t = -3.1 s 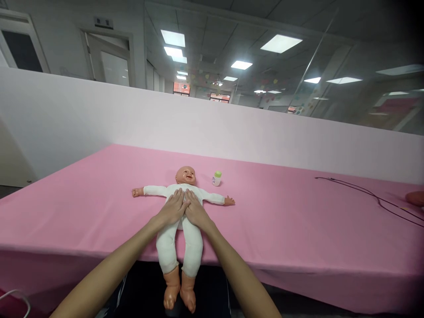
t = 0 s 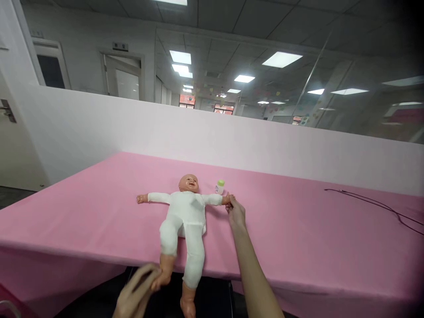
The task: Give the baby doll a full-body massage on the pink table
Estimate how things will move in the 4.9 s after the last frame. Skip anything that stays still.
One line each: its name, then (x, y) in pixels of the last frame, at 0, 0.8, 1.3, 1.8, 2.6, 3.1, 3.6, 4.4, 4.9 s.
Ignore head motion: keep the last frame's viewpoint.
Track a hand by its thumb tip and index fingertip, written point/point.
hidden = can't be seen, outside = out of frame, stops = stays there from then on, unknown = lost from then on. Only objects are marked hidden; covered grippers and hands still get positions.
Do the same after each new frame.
left hand: (153, 275)/(162, 265) (139, 289)/(147, 282) (170, 208)/(174, 207) (146, 263)/(150, 254) unknown
right hand: (228, 194)/(227, 199) (226, 191)/(230, 197) (198, 196)/(199, 203) (223, 188)/(224, 192) (229, 193)/(232, 199) (206, 193)/(207, 199) (222, 189)/(223, 193) (226, 190)/(228, 198) (214, 188)/(214, 195)

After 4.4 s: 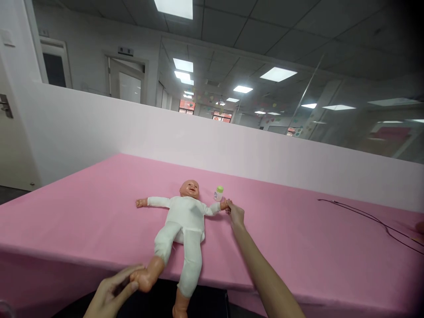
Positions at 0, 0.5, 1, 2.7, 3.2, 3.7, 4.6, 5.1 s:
left hand: (145, 269)/(150, 258) (168, 232)/(172, 226) (154, 250)/(159, 243) (152, 207)/(146, 205) (159, 192)/(152, 195) (177, 192)/(176, 190) (158, 187)/(159, 194) (179, 198)/(179, 196)
right hand: (226, 196)/(227, 204) (214, 193)/(214, 201) (218, 191)/(217, 197) unknown

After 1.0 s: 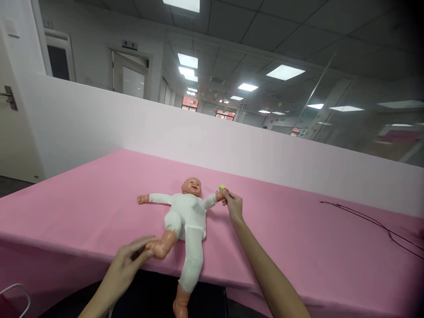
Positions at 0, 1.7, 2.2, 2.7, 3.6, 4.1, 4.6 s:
left hand: (156, 247)/(161, 240) (154, 204)/(148, 202) (162, 190)/(154, 193) (180, 190)/(178, 188) (160, 185)/(161, 192) (182, 197)/(181, 194) (181, 196)/(181, 193)

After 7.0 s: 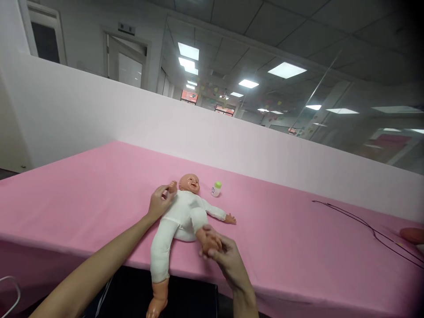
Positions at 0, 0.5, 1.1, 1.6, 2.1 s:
left hand: (173, 191)/(173, 189) (162, 184)/(163, 184) (179, 198)/(180, 192) (152, 185)/(147, 178) (158, 185)/(152, 179)
right hand: (203, 252)/(200, 232) (210, 297)/(200, 266) (196, 223)/(196, 210) unknown

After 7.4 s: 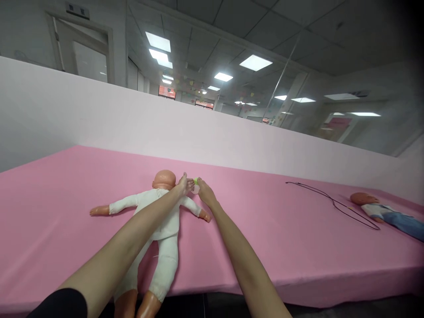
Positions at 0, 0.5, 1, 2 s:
left hand: (186, 172)/(196, 178) (178, 167)/(195, 176) (158, 185)/(163, 187) (157, 202)/(159, 204)
right hand: (198, 185)/(195, 179) (179, 179)/(182, 172) (172, 186)/(176, 178) (162, 203)/(160, 201)

